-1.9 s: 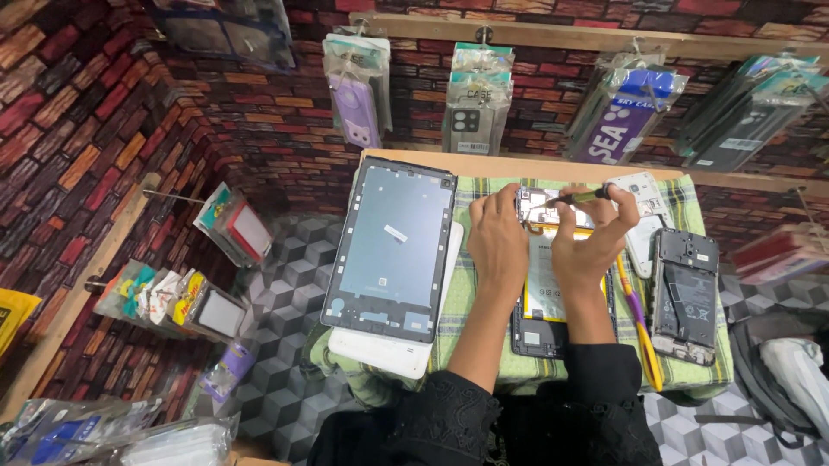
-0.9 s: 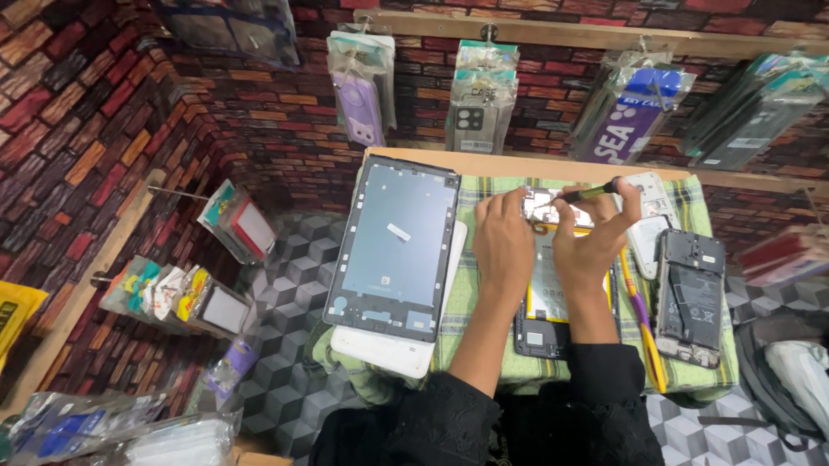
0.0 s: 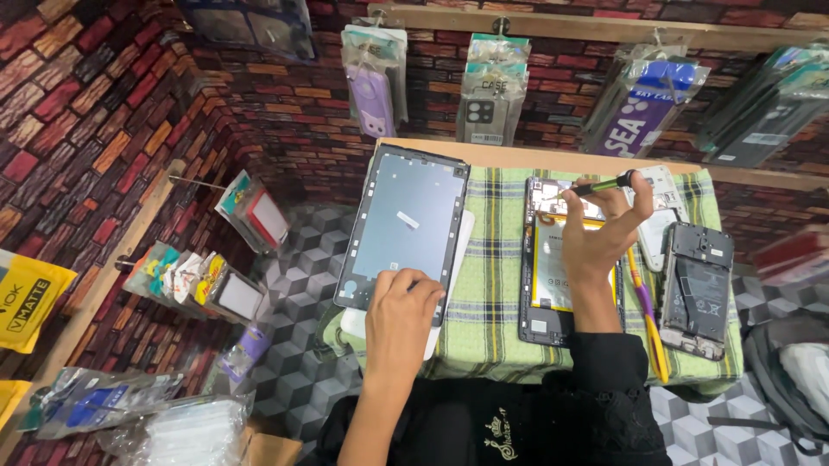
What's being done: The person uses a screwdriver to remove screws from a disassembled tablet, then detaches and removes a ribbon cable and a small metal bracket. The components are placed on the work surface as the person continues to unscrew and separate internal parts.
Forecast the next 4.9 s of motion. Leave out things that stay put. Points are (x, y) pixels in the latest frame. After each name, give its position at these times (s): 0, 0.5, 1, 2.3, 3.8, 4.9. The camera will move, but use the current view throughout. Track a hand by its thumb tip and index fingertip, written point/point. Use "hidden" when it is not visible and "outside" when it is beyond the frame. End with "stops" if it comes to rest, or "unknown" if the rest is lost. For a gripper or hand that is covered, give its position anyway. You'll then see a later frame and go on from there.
black and green precision screwdriver: (596, 188) (485, 202) (256, 223) (255, 413) (286, 441) (285, 399)
left hand: (439, 294)/(436, 289) (420, 274)/(414, 265) (282, 232)/(277, 218) (288, 343)/(285, 308) (300, 362)/(309, 347) (288, 360)/(285, 337)
right hand: (566, 185)/(634, 163) (463, 190)/(527, 171) (250, 212)/(274, 199) (246, 359)/(284, 419) (269, 383)/(341, 455) (285, 363)/(307, 404)

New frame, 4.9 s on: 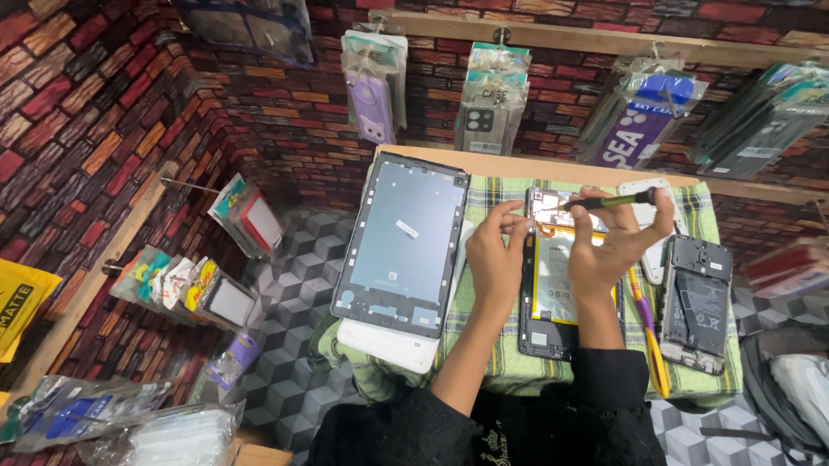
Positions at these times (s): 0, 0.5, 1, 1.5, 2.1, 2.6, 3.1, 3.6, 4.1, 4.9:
black and green precision screwdriver: (609, 202) (563, 199) (548, 147) (542, 143) (559, 148) (578, 144) (591, 144) (605, 140) (622, 140) (636, 124)
left hand: (532, 220)/(525, 202) (510, 211)/(506, 199) (501, 170)/(496, 160) (506, 163)/(500, 154) (527, 166)/(518, 163) (535, 168)/(531, 161) (557, 168)/(547, 164) (569, 165)/(556, 153) (576, 164)/(563, 150) (593, 158)/(575, 143)
right hand: (584, 186)/(679, 170) (537, 187)/(591, 160) (539, 151)/(577, 121) (527, 144)/(566, 115) (549, 145)/(585, 122) (567, 144)/(608, 115) (585, 140)/(626, 115) (592, 139)/(631, 111) (603, 139)/(660, 106) (618, 122)/(675, 83)

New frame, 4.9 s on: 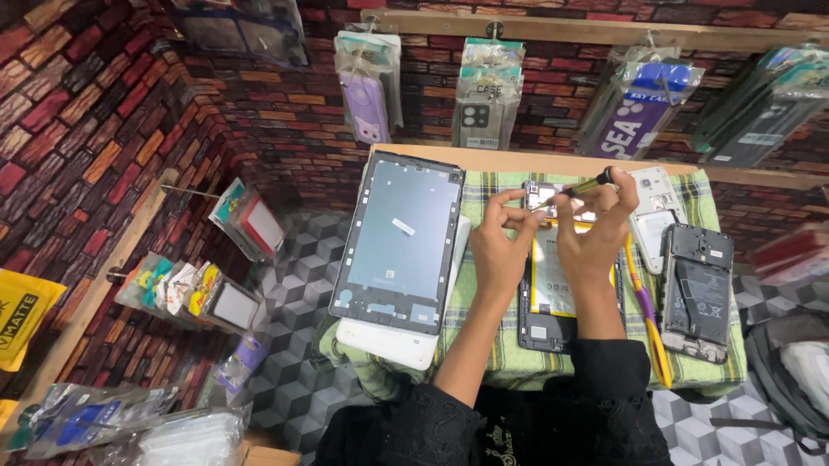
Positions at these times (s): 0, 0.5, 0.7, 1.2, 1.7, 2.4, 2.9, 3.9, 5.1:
black and green precision screwdriver: (578, 189) (577, 184) (587, 185) (587, 176) (633, 188) (624, 198) (597, 200) (581, 200) (608, 138)
left hand: (541, 213)/(523, 195) (541, 206)/(521, 200) (541, 205)/(520, 199) (545, 199)/(525, 194) (544, 197)/(529, 195) (538, 196)/(525, 193) (525, 196)/(512, 192) (515, 196)/(505, 191) (519, 198)/(518, 195)
right hand: (561, 183)/(616, 150) (567, 179)/(613, 149) (562, 175)/(625, 143) (564, 171)/(624, 136) (592, 167)/(700, 157) (581, 181)/(681, 171) (561, 182)/(652, 173) (547, 183)/(631, 175) (596, 134)/(675, 95)

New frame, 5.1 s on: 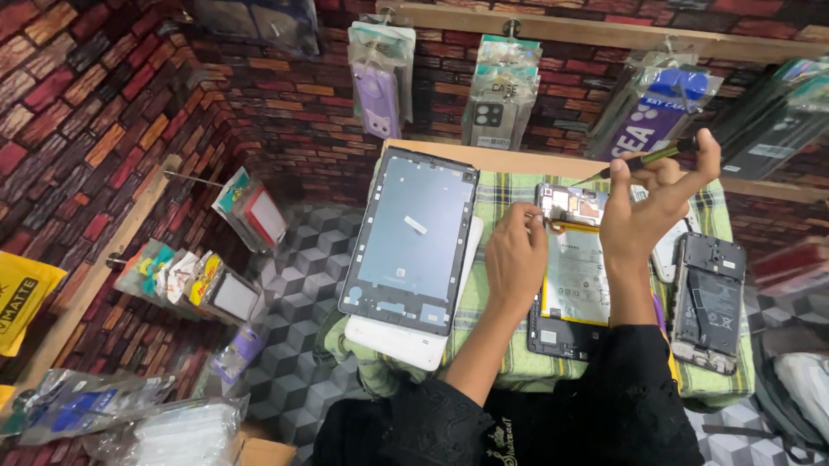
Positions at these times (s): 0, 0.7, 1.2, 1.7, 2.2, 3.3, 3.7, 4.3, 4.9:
black and green precision screwdriver: (635, 163) (624, 170) (623, 170) (629, 172) (626, 178) (631, 183) (631, 183) (620, 186) (650, 192)
left hand: (537, 216)/(536, 212) (542, 218)/(538, 215) (542, 219)/(540, 216) (544, 219)/(540, 215) (541, 221)/(539, 218) (543, 222)/(539, 218) (545, 222)/(541, 218) (553, 222)/(547, 217) (553, 223)/(551, 220)
right hand: (620, 158)/(708, 126) (604, 161)/(669, 135) (611, 165)/(665, 137) (619, 170)/(682, 140) (612, 169)/(674, 145) (622, 170)/(683, 144) (622, 171)/(687, 141) (603, 176)/(656, 148) (632, 168)/(700, 158)

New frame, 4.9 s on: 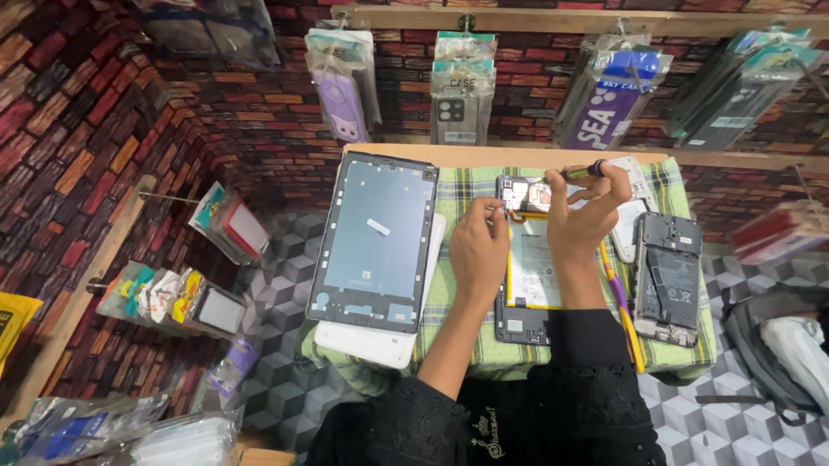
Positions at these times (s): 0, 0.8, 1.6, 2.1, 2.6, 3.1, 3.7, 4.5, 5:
black and green precision screwdriver: (574, 173) (581, 163) (616, 166) (610, 262) (624, 290) (605, 308) (589, 284) (586, 295) (594, 290)
opened tablet with yellow-edged battery: (540, 259) (540, 259) (549, 254) (549, 247) (541, 240) stops
right hand: (558, 151)/(612, 137) (561, 153)/(621, 122) (586, 153)/(682, 126) (592, 256)/(685, 231) (609, 284)/(700, 266) (585, 302)/(659, 293) (588, 288)/(633, 265) (572, 308)/(621, 288) (585, 298)/(632, 267)

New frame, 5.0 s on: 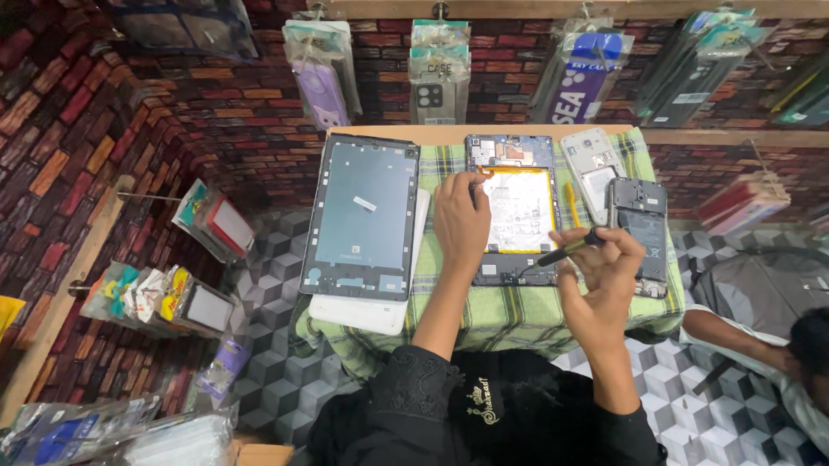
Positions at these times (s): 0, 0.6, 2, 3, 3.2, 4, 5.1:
black and green precision screwdriver: (565, 251) (562, 251) (607, 241) (619, 241) (617, 240) (570, 254) (554, 270)
left hand: (479, 189)/(478, 181) (479, 188)/(478, 182) (533, 222)/(534, 198) (538, 280)/(538, 264) (533, 280)/(534, 271) (380, 230)/(377, 219) (498, 276)/(492, 260)
right hand: (557, 260)/(598, 227) (555, 260)/(594, 230) (586, 241)/(666, 236) (606, 234)/(682, 242) (603, 234)/(678, 240) (550, 257)/(615, 233) (535, 268)/(586, 256)

